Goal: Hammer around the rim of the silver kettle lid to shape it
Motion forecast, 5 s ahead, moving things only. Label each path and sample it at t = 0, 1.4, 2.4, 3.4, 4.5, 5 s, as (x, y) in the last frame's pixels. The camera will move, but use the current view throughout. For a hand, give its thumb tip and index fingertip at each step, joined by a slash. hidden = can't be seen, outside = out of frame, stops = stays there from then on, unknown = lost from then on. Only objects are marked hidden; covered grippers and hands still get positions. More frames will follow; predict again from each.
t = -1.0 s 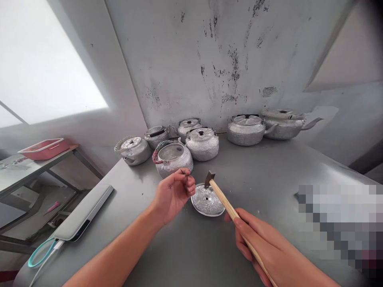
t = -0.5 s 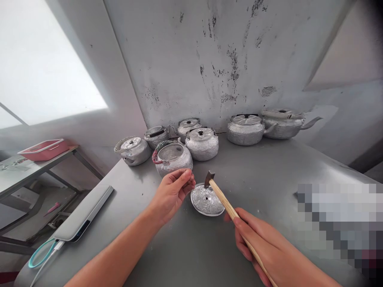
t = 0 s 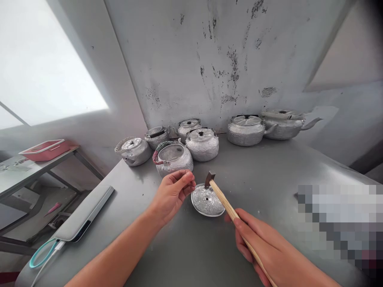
left hand: (193, 172)/(192, 176) (190, 170)/(190, 181) (188, 168)/(187, 181) (186, 168)/(185, 181) (199, 178)/(196, 186) (218, 222)/(205, 176)

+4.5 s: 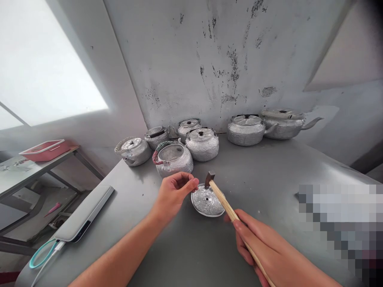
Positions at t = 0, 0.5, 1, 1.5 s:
wooden-handled hammer: (235, 218) (235, 218) (253, 209) (258, 209)
silver kettle lid: (208, 200) (209, 200) (199, 173) (209, 200)
left hand: (199, 178)/(196, 186) (218, 222)/(205, 176) (198, 181)/(199, 171) (217, 223)/(210, 177)
right hand: (233, 219)/(247, 249) (236, 218)/(240, 247) (249, 205)/(236, 210) (248, 198)/(240, 204)

